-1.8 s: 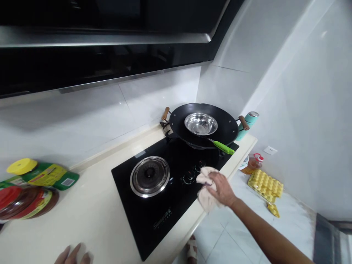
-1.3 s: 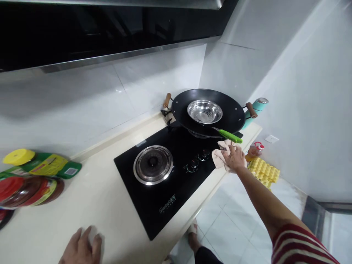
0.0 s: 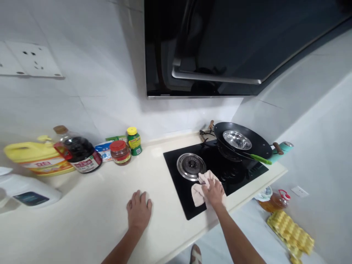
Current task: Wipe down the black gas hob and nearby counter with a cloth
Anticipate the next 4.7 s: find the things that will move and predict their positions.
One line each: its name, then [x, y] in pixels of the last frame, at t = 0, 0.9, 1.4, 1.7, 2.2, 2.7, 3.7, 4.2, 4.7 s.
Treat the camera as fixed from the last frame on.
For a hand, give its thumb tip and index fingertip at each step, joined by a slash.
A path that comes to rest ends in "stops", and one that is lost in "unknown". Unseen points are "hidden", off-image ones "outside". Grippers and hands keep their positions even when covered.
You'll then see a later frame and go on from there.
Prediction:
pale pink cloth: [206, 189] [207, 172] [193, 151] [174, 155] [173, 175] [177, 201] [177, 221] [162, 180] [162, 167]
right hand: [204, 185]/[206, 179] [205, 167]/[207, 164] [188, 150]/[189, 146] [168, 155]/[169, 150] [164, 178]/[166, 169] [185, 191]/[183, 184] [211, 188]/[213, 182] stops

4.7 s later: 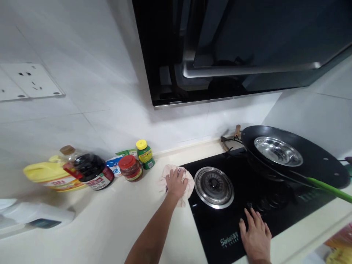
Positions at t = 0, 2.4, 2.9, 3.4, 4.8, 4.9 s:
pale pink cloth: [178, 183] [160, 185] [121, 205] [122, 219] [175, 201] [179, 221]
left hand: [187, 180]/[184, 171] [168, 184]/[166, 175] [131, 203]/[128, 193] [133, 218]/[128, 208] [187, 201]/[183, 189] [194, 220]/[189, 204]

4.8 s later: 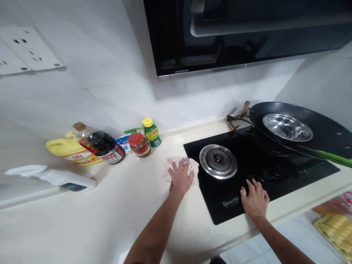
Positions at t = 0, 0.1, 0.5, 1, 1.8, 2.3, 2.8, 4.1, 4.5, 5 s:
pale pink cloth: [181, 172] [185, 188] [191, 226] [149, 179] [174, 208] [157, 213] outside [164, 263] outside outside
left hand: [192, 172]/[188, 163] [198, 187]/[194, 175] [205, 230]/[203, 212] [156, 175]/[151, 166] [184, 210]/[178, 194] [164, 210]/[158, 196] [106, 248]/[96, 242] outside/[166, 249] outside/[124, 262] outside/[157, 256]

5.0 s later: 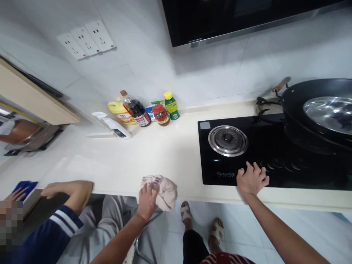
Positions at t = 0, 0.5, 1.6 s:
pale pink cloth: [159, 192] [216, 197] [261, 196]
left hand: [153, 202]/[158, 186] [213, 198]/[218, 188] [176, 175]/[175, 169]
right hand: [243, 169]/[245, 162] [239, 176]/[237, 168] [263, 208]/[253, 187]

